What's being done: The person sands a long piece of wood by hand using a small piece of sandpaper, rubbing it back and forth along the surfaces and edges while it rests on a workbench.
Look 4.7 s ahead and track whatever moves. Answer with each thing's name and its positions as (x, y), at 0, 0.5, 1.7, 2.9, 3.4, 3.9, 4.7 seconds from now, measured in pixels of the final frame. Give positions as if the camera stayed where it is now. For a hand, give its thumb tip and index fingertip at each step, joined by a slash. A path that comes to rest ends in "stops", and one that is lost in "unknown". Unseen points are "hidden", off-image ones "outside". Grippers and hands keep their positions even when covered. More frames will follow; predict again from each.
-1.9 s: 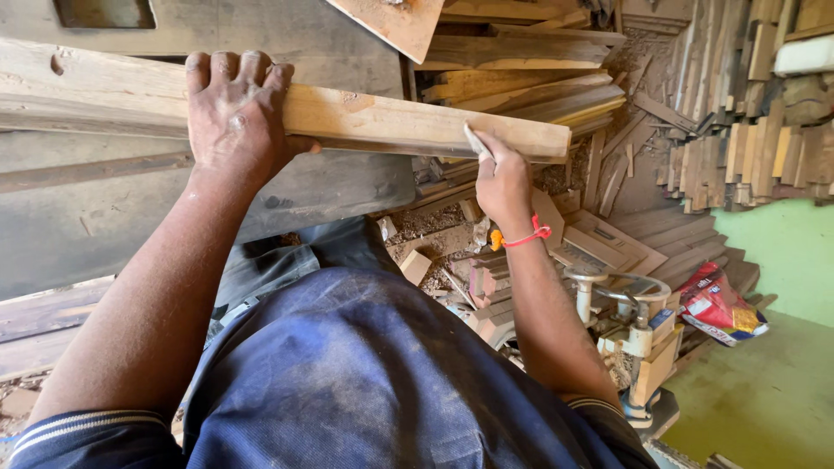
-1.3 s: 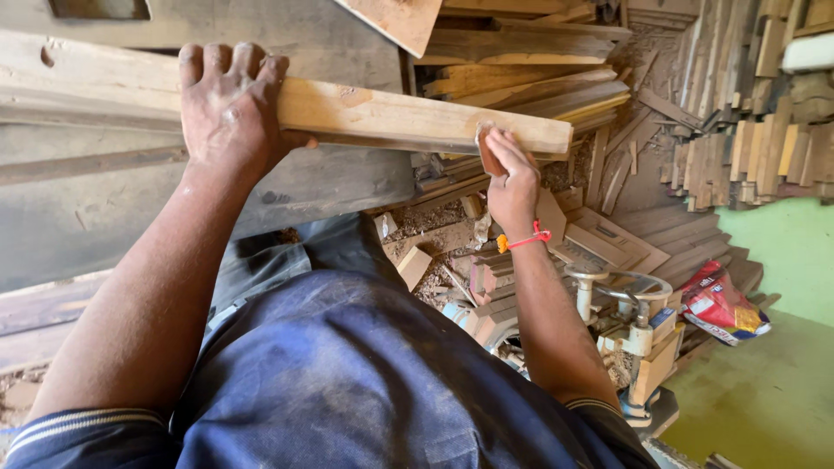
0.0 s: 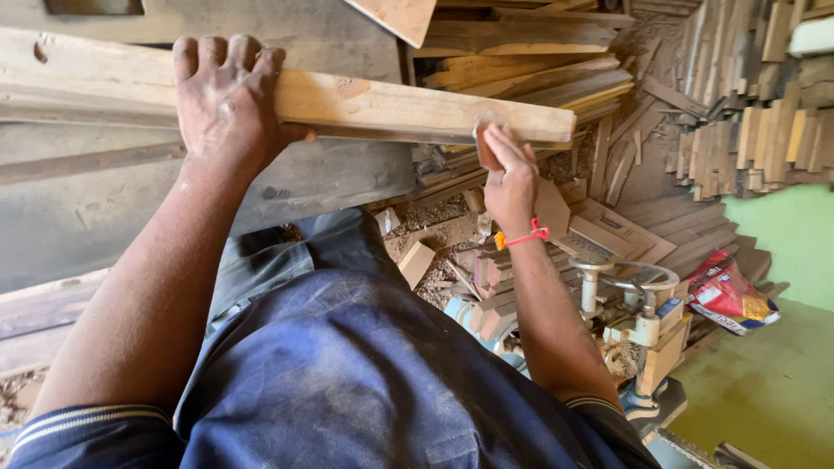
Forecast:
small flat putty scraper: (486, 146) (498, 118) (522, 138) (492, 132) (528, 137) (456, 133) (499, 130)
right hand: (501, 165)/(486, 134) (497, 135)/(497, 130) (529, 153)/(516, 136) (506, 150)/(493, 120) (526, 147)/(522, 131) (472, 152)/(464, 127) (513, 130)/(489, 129)

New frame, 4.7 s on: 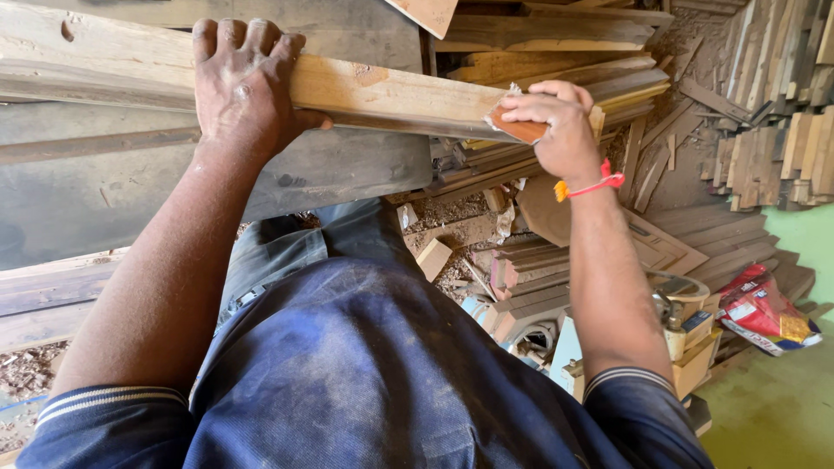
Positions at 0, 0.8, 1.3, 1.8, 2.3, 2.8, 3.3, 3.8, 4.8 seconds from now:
small flat putty scraper: (517, 122) (511, 137) (541, 124) (522, 133) (512, 145) (506, 144) (519, 119) (518, 129) (509, 149)
right hand: (532, 122)/(507, 121) (526, 158)/(512, 122) (548, 142)/(542, 114) (538, 151)/(527, 126) (531, 160)/(511, 135) (523, 171)/(507, 134) (515, 144)/(516, 141) (537, 148)/(527, 116) (526, 162)/(513, 136)

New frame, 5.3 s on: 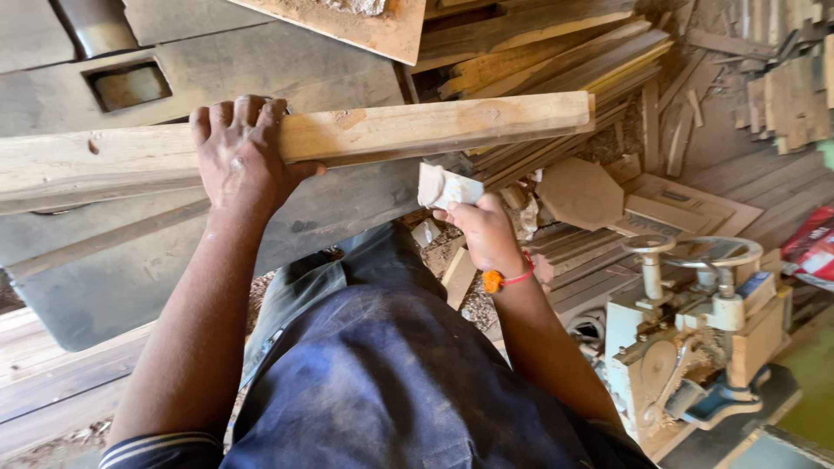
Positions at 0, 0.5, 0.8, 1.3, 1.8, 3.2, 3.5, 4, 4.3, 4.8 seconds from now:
long tapered wooden beam: (280, 141) (270, 145) (259, 146) (198, 176) (287, 159) (122, 162) (122, 164) (111, 165) (108, 165) (101, 167)
small flat putty scraper: (450, 189) (528, 166) (505, 169) (408, 175) (433, 168) (161, 162) (164, 187) (147, 140) (139, 178) (175, 156)
left hand: (322, 174)/(277, 104) (318, 168)/(273, 103) (319, 173)/(277, 107) (265, 212)/(193, 108) (125, 238)/outside (38, 228)/outside (40, 226)/outside stops
right hand: (452, 202)/(435, 188) (527, 172)/(525, 166) (511, 182)/(502, 163) (429, 176)/(402, 161) (452, 170)/(428, 153) (191, 185)/(147, 161) (175, 202)/(146, 183) (179, 154)/(144, 132) (167, 190)/(126, 167) (209, 182)/(165, 150)

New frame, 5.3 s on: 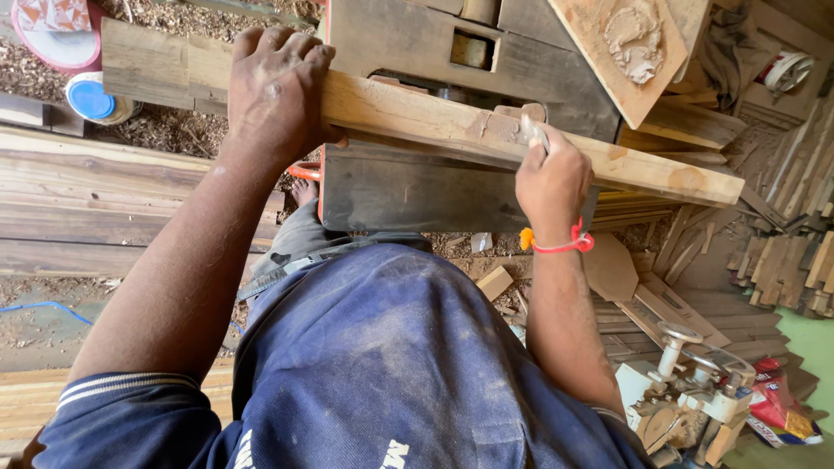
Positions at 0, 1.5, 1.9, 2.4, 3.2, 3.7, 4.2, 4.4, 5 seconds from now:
small flat putty scraper: (533, 133) (531, 126) (468, 137) (487, 169) (492, 178) (591, 181) (687, 105) (660, 72) (625, 51)
left hand: (341, 141)/(325, 47) (348, 138)/(331, 38) (354, 145)/(342, 24) (436, 158)/(436, 142) (440, 169)/(436, 164) (352, 190)/(339, 187) (429, 202)/(415, 181) (443, 210)/(416, 181) (456, 205)/(417, 172)
right hand: (537, 142)/(535, 120) (533, 134)/(536, 117) (481, 144)/(473, 146) (508, 165)/(486, 141) (514, 181)/(491, 157) (608, 189)/(593, 162) (694, 104)/(689, 91) (666, 65)/(662, 65) (625, 55)/(623, 58)

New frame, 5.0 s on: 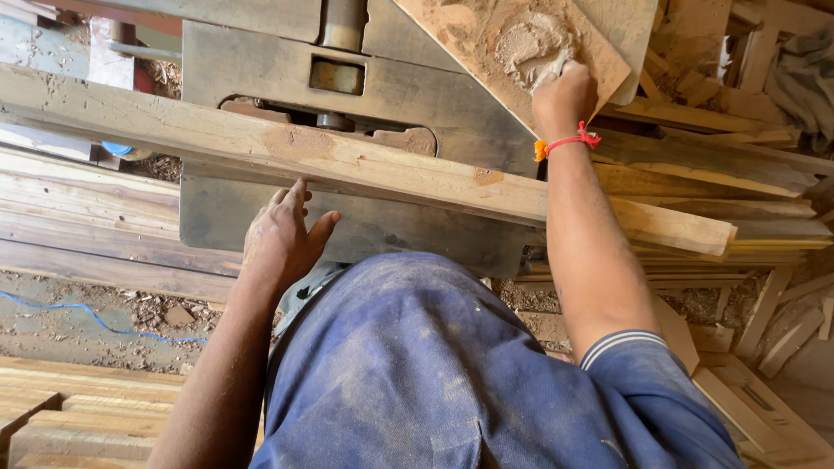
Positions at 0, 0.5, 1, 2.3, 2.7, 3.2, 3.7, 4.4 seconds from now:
long tapered wooden beam: (306, 154) (306, 154) (306, 154) (285, 130) (288, 127) (292, 124) (290, 123) (304, 129)
small flat putty scraper: (553, 72) (538, 88) (588, 69) (299, 133) (279, 124) (300, 136) (380, 123) (171, 122)
left hand: (332, 216)/(301, 185) (330, 212)/(300, 184) (274, 217)/(258, 200) (68, 64)/(44, 43) (65, 63)/(59, 47) (67, 59)/(60, 44) (67, 59)/(62, 40) (29, 45)/(45, 44)
right hand: (551, 75)/(553, 78) (548, 91)/(537, 84) (604, 71)/(595, 46) (316, 143)/(299, 126) (298, 132)/(283, 117) (318, 153)/(292, 121) (383, 131)/(385, 114) (193, 123)/(160, 100)

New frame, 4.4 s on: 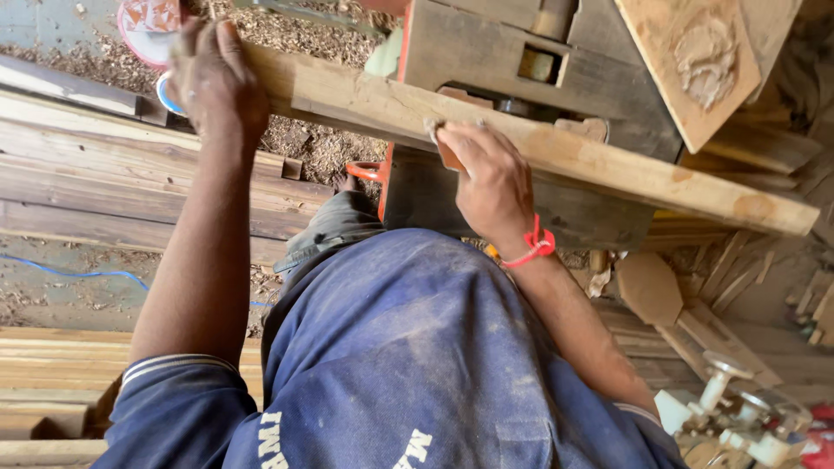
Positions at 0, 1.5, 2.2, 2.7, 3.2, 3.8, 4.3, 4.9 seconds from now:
long tapered wooden beam: (489, 138) (472, 135) (465, 144) (458, 140) (463, 137) (464, 134) (463, 145) (469, 145)
small flat putty scraper: (447, 147) (418, 123) (354, 92) (318, 92) (324, 99) (306, 99) (314, 107) (359, 115)
left hand: (229, 22)/(220, 14) (228, 21)/(227, 28) (228, 18)/(228, 26) (232, 19)/(229, 28) (236, 20)/(236, 41) (239, 14)/(239, 31) (251, 26)/(243, 11) (254, 18)/(249, 18)
right hand: (467, 149)/(446, 125) (436, 133)/(422, 115) (378, 112)/(351, 95) (342, 107)/(315, 88) (358, 125)/(329, 93) (323, 104)/(291, 93) (321, 115)/(295, 111) (350, 118)/(335, 120)

